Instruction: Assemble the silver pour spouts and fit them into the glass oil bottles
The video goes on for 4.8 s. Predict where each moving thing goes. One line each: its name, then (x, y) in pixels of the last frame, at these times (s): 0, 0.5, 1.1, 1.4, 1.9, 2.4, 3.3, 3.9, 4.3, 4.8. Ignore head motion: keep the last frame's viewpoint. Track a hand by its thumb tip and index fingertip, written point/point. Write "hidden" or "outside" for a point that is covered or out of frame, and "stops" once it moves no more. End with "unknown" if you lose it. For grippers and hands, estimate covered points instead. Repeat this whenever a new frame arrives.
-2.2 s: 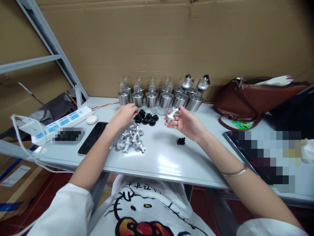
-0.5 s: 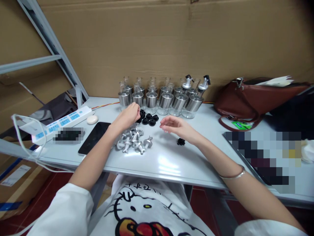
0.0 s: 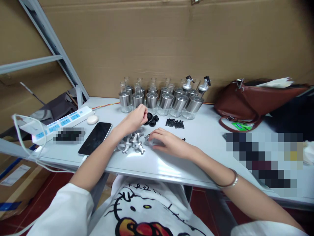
silver pour spout: (148, 140) (158, 134) (172, 117) (174, 115) (173, 114) (172, 118) (169, 119) (168, 120) stops
black round stopper: hidden (152, 121) (160, 119) stops
left hand: (145, 115)/(146, 116) (150, 116)/(151, 117) (153, 118)/(155, 119) (156, 118)/(160, 116) (159, 120)/(162, 116) (163, 121)/(162, 115) (162, 120)/(160, 115) (163, 121)/(160, 116) (163, 122)/(161, 118) (162, 121)/(160, 118)
right hand: (153, 147)/(148, 143) (160, 137)/(156, 133) (172, 117)/(171, 116) (173, 115)/(174, 114) (177, 113)/(176, 113) (167, 124)/(175, 117) (167, 125)/(170, 120) (165, 125)/(168, 120) (163, 127)/(166, 121) (163, 123)/(165, 119)

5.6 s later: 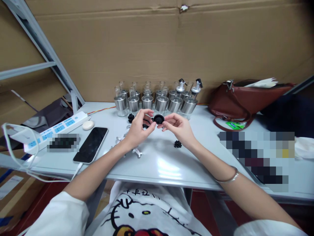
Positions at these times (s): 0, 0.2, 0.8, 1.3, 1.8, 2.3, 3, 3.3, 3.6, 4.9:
silver pour spout: (159, 118) (159, 119) (157, 124) (158, 127) (159, 128) (160, 128) (158, 123) (160, 118) (158, 119) (161, 120)
black round stopper: (158, 119) (158, 120) (157, 127) (158, 130) (159, 131) (160, 131) (158, 127) (159, 125) (159, 126) (159, 129)
left hand: (155, 124)/(154, 115) (156, 124)/(153, 114) (157, 132)/(156, 119) (158, 135)/(157, 123) (157, 136)/(151, 129) (158, 135)/(150, 129) (155, 130)/(155, 123) (157, 130)/(159, 122) (160, 131)/(160, 122) (160, 133)/(163, 127)
right hand: (161, 123)/(165, 122) (161, 125)/(165, 123) (159, 132)/(154, 123) (161, 136)/(158, 127) (162, 138)/(160, 130) (162, 137)/(160, 129) (159, 131)/(160, 125) (160, 129)/(165, 124) (161, 130)/(165, 126) (176, 116)/(176, 119)

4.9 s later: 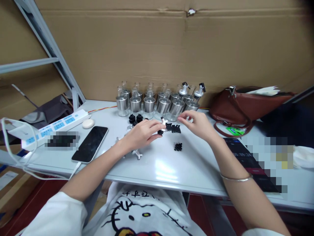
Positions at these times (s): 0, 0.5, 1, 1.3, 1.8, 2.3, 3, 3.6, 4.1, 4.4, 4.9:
silver pour spout: (163, 123) (163, 123) (162, 124) (157, 129) (156, 132) (155, 128) (156, 132) stops
black round stopper: (160, 132) (159, 132) (158, 132) (154, 132) hidden hidden hidden hidden hidden hidden hidden
small black lever: (179, 129) (177, 129) (176, 128) (175, 129) (164, 132) (163, 126) (161, 132) stops
left hand: (161, 136)/(165, 129) (159, 134)/(165, 128) (156, 133)/(165, 130) (162, 137)/(161, 131) (164, 136)/(160, 132) (159, 132)/(159, 125) (165, 142)/(158, 130) (163, 139)/(156, 135) (164, 139)/(155, 135) (163, 140)/(156, 135) (161, 136)/(156, 135)
right hand: (178, 119)/(178, 122) (179, 130)/(177, 130) (179, 131)/(178, 132) (175, 129)/(176, 130) (170, 129)/(169, 129) (167, 127)/(167, 123) (162, 133)/(160, 128) (161, 134)/(158, 129) stops

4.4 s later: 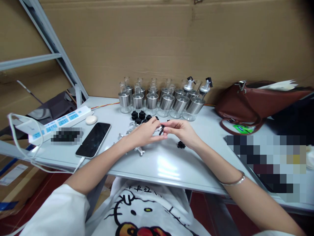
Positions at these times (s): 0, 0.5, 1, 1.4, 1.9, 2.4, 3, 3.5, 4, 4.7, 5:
left hand: (167, 137)/(159, 131) (165, 133)/(159, 132) (166, 134)/(158, 132) (165, 134)/(159, 132) (165, 134)/(158, 133) (163, 134)/(158, 133) (163, 133)/(158, 131) (164, 137)/(158, 131) (169, 146)/(158, 135) (169, 140)/(166, 126) (168, 147)/(164, 126)
right hand: (163, 130)/(161, 126) (162, 130)/(162, 126) (162, 130)/(160, 126) (163, 130)/(160, 126) (162, 132)/(161, 128) (162, 132)/(161, 128) (163, 131)/(161, 126) (162, 133)/(161, 129) (162, 139)/(166, 136) (168, 122)/(170, 130) (168, 121)/(170, 132)

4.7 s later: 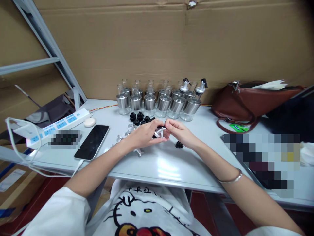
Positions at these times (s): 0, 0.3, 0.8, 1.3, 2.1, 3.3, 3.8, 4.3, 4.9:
silver pour spout: (159, 132) (161, 132) (162, 132) (181, 82) (184, 50) (175, 93) (166, 101) (164, 103) (165, 107)
black round stopper: (155, 136) (159, 137) (160, 138) (173, 88) (172, 59) (172, 100) (164, 108) (161, 110) (162, 112)
small black lever: (161, 128) (163, 126) (174, 102) (186, 77) (188, 43) (181, 86) (170, 95) (168, 98) (167, 102)
glass oil bottle with steel sleeve: (164, 104) (164, 104) (164, 104) (164, 104) (165, 106) (164, 140) (160, 138) stops
left hand: (167, 140)/(164, 127) (166, 147)/(162, 127) (168, 146)/(161, 130) (161, 122)/(152, 111) (161, 130)/(155, 119) (177, 151)/(169, 135) (173, 146)/(166, 132) (171, 144)/(165, 131) (172, 143)/(167, 135)
right hand: (165, 123)/(168, 131) (165, 122)/(168, 132) (163, 123)/(160, 131) (179, 82)/(174, 85) (176, 54)/(174, 56) (183, 85)/(166, 97) (174, 94)/(159, 104) (164, 101)/(158, 104) (168, 106)/(158, 109)

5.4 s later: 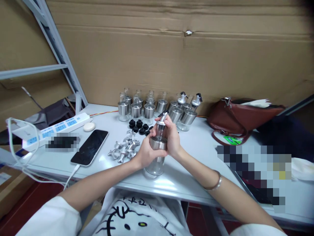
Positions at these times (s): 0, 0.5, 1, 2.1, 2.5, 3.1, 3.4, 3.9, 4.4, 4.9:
silver pour spout: (162, 120) (165, 122) (187, 99) (168, 98) stops
small black lever: (162, 115) (165, 117) (190, 91) (170, 93) stops
glass oil bottle with steel sleeve: (158, 147) (159, 149) (173, 128) (162, 113) stops
left hand: (169, 154)/(161, 141) (169, 157)/(162, 138) (171, 150)/(159, 129) (176, 181)/(182, 160) (177, 181)/(182, 162) (176, 181)/(181, 162) stops
right hand: (164, 120)/(158, 121) (167, 123)/(161, 122) (179, 103)/(183, 101) (161, 101)/(168, 94) (169, 128)/(168, 125) (168, 134)/(167, 135) (163, 134)/(162, 133) (165, 134)/(163, 134) (169, 133)/(167, 133) (182, 134)/(176, 133)

